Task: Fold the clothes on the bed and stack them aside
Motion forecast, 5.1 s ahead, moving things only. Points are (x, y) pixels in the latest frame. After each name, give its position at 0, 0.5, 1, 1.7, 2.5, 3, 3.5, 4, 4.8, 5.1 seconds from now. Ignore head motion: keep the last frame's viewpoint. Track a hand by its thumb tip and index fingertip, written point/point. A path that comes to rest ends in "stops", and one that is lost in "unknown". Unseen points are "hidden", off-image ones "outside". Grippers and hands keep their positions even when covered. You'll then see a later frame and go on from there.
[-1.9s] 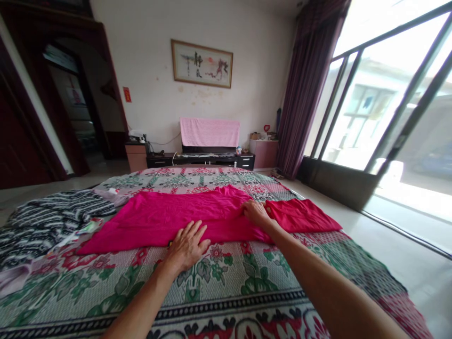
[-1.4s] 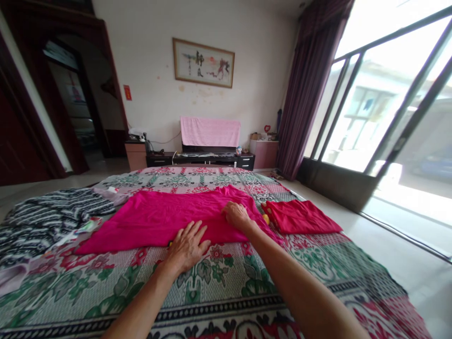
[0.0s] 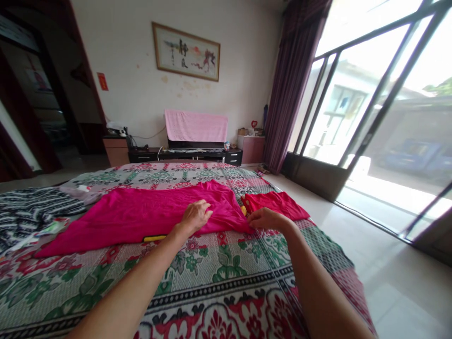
left hand: (211, 211)/(212, 208) (219, 204)/(219, 205) (214, 198)/(213, 199) (218, 210)/(216, 208) (207, 213)/(207, 209) (206, 207)/(205, 211) (211, 205)/(209, 207) (203, 199)/(201, 202) (206, 201)/(205, 197) (225, 220)/(224, 221)
right hand: (252, 225)/(247, 225) (251, 236)/(246, 232) (250, 230)/(255, 233) (246, 223)/(256, 229) (250, 214)/(249, 220) (251, 227)/(249, 227) (246, 225)/(243, 220) (248, 225)/(245, 221) (242, 218)/(238, 211) (247, 211)/(246, 207)

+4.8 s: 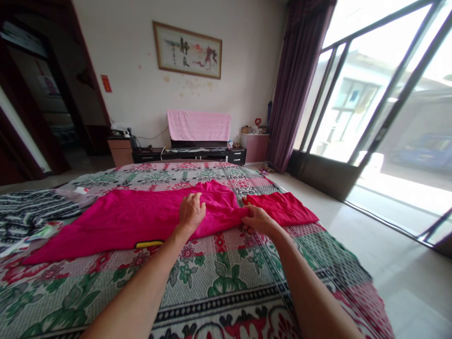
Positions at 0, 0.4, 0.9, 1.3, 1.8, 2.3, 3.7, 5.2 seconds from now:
magenta shirt: (151, 215) (152, 215) (152, 215) (151, 215) (151, 215) (152, 215) (161, 213) (160, 213)
left hand: (205, 203)/(204, 199) (224, 224)/(223, 225) (222, 220)/(226, 220) (224, 230)/(227, 232) (207, 208)/(201, 202) (204, 210)/(206, 205) (184, 226)/(190, 224) (189, 225)/(190, 208)
right hand: (243, 221)/(239, 214) (248, 214)/(248, 209) (238, 220)/(238, 222) unknown

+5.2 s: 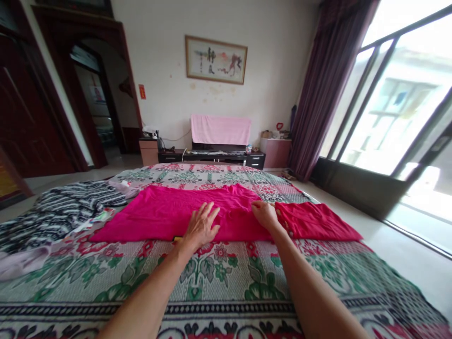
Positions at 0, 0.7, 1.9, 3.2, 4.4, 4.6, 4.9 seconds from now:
left hand: (219, 225)/(219, 209) (228, 231)/(229, 221) (227, 231)/(229, 218) (198, 228)/(202, 217) (117, 232)/(125, 229) (117, 230)/(125, 227) (114, 228)/(123, 226)
right hand: (254, 206)/(251, 204) (252, 206)/(248, 203) (234, 209)/(231, 208) (244, 212)/(243, 207) (259, 238)/(249, 234) (257, 234)/(250, 234) (258, 227)/(251, 224)

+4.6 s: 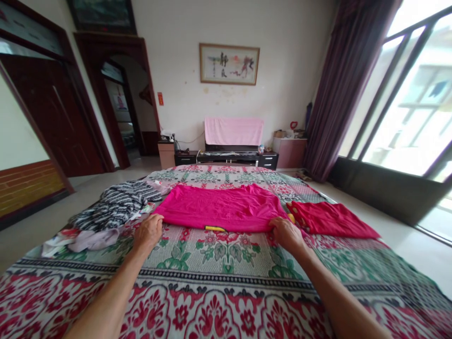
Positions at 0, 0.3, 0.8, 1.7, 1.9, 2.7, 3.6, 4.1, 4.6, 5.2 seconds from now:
magenta shirt: (220, 206) (220, 205) (219, 207) (221, 212) (222, 218) (220, 230) (221, 231) (223, 234) stops
left hand: (160, 219)/(164, 217) (159, 218)/(164, 217) (156, 223)/(162, 218) (143, 230)/(151, 231) (135, 242)/(140, 245) (143, 250)/(139, 250) (150, 228)/(144, 234) (168, 197)/(167, 197) (172, 198)/(172, 198) (174, 204)/(177, 197)
right hand: (276, 228)/(269, 228) (277, 222)/(270, 219) (280, 225)/(273, 219) (294, 232)/(289, 237) (299, 235)/(298, 239) (301, 253)/(303, 252) (282, 230)/(289, 233) (271, 197)/(269, 193) (255, 199)/(252, 192) (255, 200)/(251, 195)

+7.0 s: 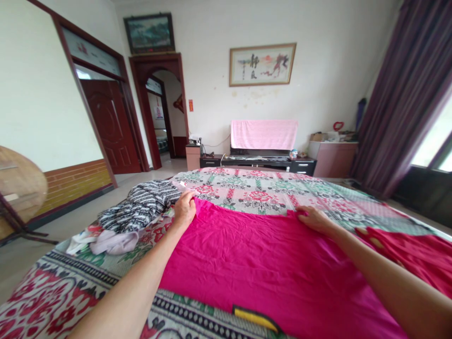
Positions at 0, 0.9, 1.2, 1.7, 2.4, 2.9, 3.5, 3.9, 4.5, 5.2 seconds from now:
magenta shirt: (255, 257) (254, 258) (253, 258) (251, 260) (249, 261) (246, 260) (247, 263) (248, 267) (252, 263) (255, 266)
left hand: (191, 201)/(197, 194) (191, 209)/(193, 199) (189, 207)/(189, 210) (188, 201)/(188, 204) (195, 207)/(198, 205) (189, 203)/(193, 201) (177, 223)/(182, 220) (174, 229)/(179, 226) (176, 229)/(179, 224) (169, 219)/(170, 223)
right hand: (300, 216)/(292, 209) (300, 216)/(292, 210) (300, 215)/(293, 210) (300, 215)/(293, 210) (307, 220)/(293, 212) (312, 219)/(304, 217) (335, 242)/(324, 239) (343, 259)/(337, 258) unknown

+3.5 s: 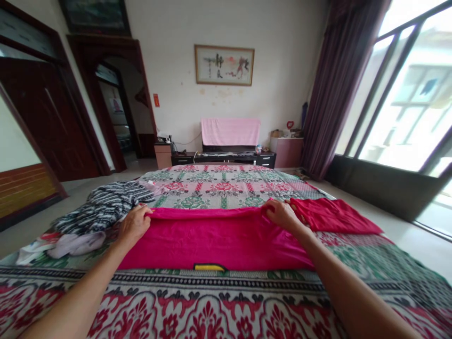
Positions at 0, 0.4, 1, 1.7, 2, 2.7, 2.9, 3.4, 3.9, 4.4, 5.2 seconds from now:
left hand: (147, 217)/(151, 214) (144, 223)/(149, 220) (146, 222)/(149, 218) (138, 215)/(140, 219) (151, 217)/(144, 227) (150, 211)/(150, 215) (151, 208)/(151, 206) (145, 229)/(151, 224) (148, 207)/(153, 204) (150, 207)/(158, 197) unknown
right hand: (268, 210)/(263, 209) (272, 220)/(270, 220) unknown

